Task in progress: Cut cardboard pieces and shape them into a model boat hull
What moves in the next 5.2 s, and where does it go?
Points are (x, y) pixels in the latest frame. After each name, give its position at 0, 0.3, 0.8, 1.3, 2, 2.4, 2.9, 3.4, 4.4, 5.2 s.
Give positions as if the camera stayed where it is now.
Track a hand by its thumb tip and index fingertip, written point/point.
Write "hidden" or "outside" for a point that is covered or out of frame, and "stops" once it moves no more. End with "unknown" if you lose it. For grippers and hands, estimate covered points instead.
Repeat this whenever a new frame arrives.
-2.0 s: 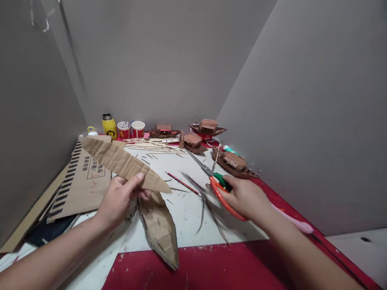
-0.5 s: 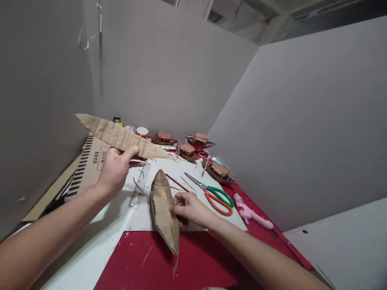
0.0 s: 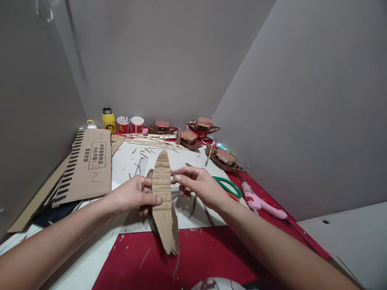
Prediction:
flat leaf-shaped cardboard piece: (162, 197) (167, 198) (178, 202) (162, 162) (167, 180) (169, 174) (174, 178) (163, 199) (165, 209) (164, 209)
cardboard boat hull: (169, 221) (169, 221) (169, 221) (169, 221) (169, 221) (169, 221) (169, 221) (158, 206) (166, 212) (165, 212)
left hand: (167, 202)/(165, 201) (165, 184)/(161, 192) (156, 177)/(157, 159) (160, 178)/(152, 175) (173, 196)/(171, 195) (144, 182)/(143, 187) (153, 159)/(152, 156) (157, 182)/(161, 182) (158, 185)/(163, 187) (159, 185)/(163, 189)
right hand: (174, 177)/(173, 177) (168, 178)/(173, 178) (168, 191)/(167, 194) (190, 158)/(188, 156) (178, 171)/(181, 173) (210, 150)/(208, 147) (172, 174)/(177, 175) (166, 192)/(171, 190) (170, 200)/(178, 199) (165, 176)/(170, 176)

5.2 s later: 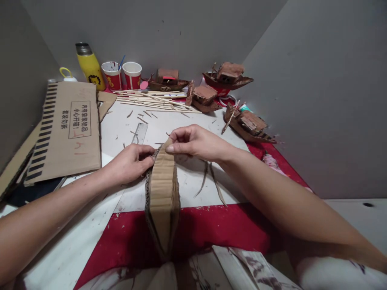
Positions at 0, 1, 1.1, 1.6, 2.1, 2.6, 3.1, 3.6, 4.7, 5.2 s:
flat leaf-shaped cardboard piece: (162, 192) (163, 193) (163, 194) (160, 194) (159, 189) (158, 191) (162, 172) (174, 153) (159, 122) (173, 183)
cardboard boat hull: (163, 202) (164, 200) (164, 200) (159, 200) (159, 196) (158, 196) (162, 176) (174, 155) (159, 118) (173, 186)
left hand: (157, 160)/(162, 165) (158, 165)/(159, 164) (157, 164)/(162, 162) (165, 160)/(165, 152) (165, 153)/(169, 149) (166, 154)/(168, 148) (167, 157)/(162, 142) (178, 164)/(175, 159) (123, 107)/(119, 103) (159, 148)/(157, 140)
right hand: (165, 150)/(172, 149) (163, 156)/(171, 155) (163, 157)/(167, 148) (165, 152)/(172, 161) (167, 159)/(162, 153) (165, 160)/(162, 157) (171, 140)/(169, 144) (186, 120)/(185, 123) (180, 130)/(176, 117) (160, 156)/(152, 154)

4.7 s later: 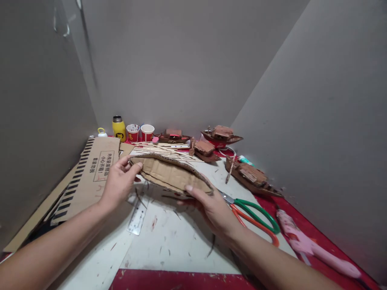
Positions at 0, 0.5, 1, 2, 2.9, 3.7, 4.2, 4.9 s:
flat leaf-shaped cardboard piece: (171, 175) (183, 235) (183, 242) (175, 243) (171, 238) (165, 237) (166, 244) (163, 232)
cardboard boat hull: (171, 173) (183, 238) (184, 246) (176, 247) (171, 242) (165, 240) (166, 247) (163, 236)
left hand: (146, 163)/(143, 158) (170, 197)/(168, 189) (168, 201)/(170, 206) (176, 198)/(178, 181) (172, 194)/(173, 178) (173, 192)/(179, 186) (175, 192)/(180, 193) (165, 187)/(177, 193)
right hand: (187, 183)/(184, 170) (171, 204)/(164, 201) (170, 206)/(166, 205) (174, 197)/(168, 202) (179, 195)/(176, 189) (175, 199)/(173, 203) (177, 197)/(177, 193) (182, 204)/(174, 194)

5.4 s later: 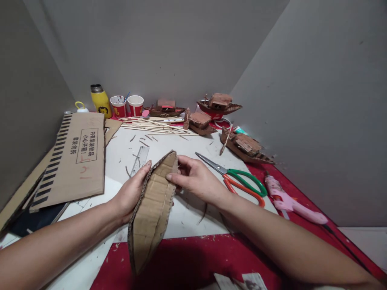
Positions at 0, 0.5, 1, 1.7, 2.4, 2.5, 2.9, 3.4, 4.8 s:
flat leaf-shaped cardboard piece: (152, 209) (150, 190) (152, 192) (147, 209) (148, 216) (148, 216) (149, 220) (154, 210) (173, 201)
cardboard boat hull: (152, 212) (148, 192) (150, 194) (145, 212) (148, 220) (147, 219) (149, 224) (155, 213) (175, 201)
left hand: (153, 162)/(176, 177) (141, 155)/(163, 159) (147, 159)/(160, 162) (151, 161)/(172, 179) (158, 167)/(177, 191) (157, 167)/(177, 191) (169, 176)/(168, 175) (155, 162)/(157, 160) (151, 175)/(147, 157)
right hand: (167, 177)/(161, 168) (159, 197)/(158, 169) (155, 201)/(155, 170) (168, 172)/(163, 156) (169, 173)/(165, 170) (171, 169)/(168, 170) (167, 178)/(168, 182) (166, 181)/(162, 161) (178, 185)/(166, 172)

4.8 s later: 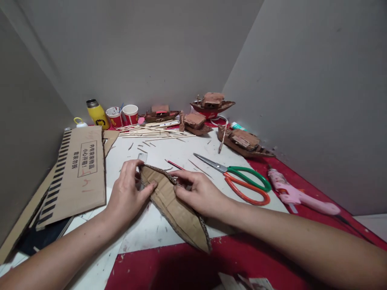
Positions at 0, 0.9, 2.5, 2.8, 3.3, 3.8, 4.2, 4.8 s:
scissors with green and orange handles: (226, 170) (226, 170) hidden (203, 194) (200, 195) (201, 197) stops
flat leaf-shaped cardboard piece: (174, 207) (182, 209) (179, 218) (182, 217) (187, 220) (188, 223) (188, 223) (186, 226)
cardboard boat hull: (175, 207) (184, 208) (210, 227) stops
left hand: (151, 182)/(145, 166) (152, 185)/(149, 188) (159, 182)/(157, 182) (159, 186)/(153, 180) (162, 190)/(154, 183) (160, 192)/(149, 182) (159, 192)/(150, 183) (160, 191)/(154, 185)
right hand: (177, 190)/(165, 178) (177, 190)/(167, 185) unknown

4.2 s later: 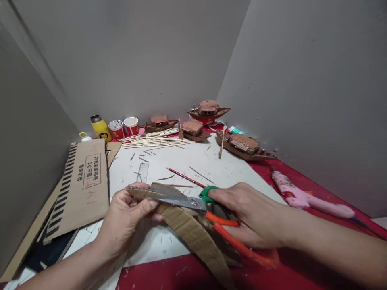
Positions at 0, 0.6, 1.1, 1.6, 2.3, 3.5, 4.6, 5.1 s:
scissors with green and orange handles: (203, 205) (204, 205) (202, 200) (201, 203) (203, 198) (203, 206) (201, 204) (203, 196)
left hand: (160, 200)/(151, 191) (161, 200)/(155, 193) (157, 195)/(153, 190) (161, 200)/(157, 198) (159, 195)/(161, 196) (162, 198)/(160, 198) (164, 197)/(172, 198) (163, 195)/(170, 203)
right hand: (211, 221)/(222, 218) (212, 220)/(226, 219) (209, 217)/(217, 210) (209, 220)/(220, 213) (211, 215)/(224, 212) (210, 223)/(224, 220) (208, 219)/(221, 216) (208, 209)/(223, 210)

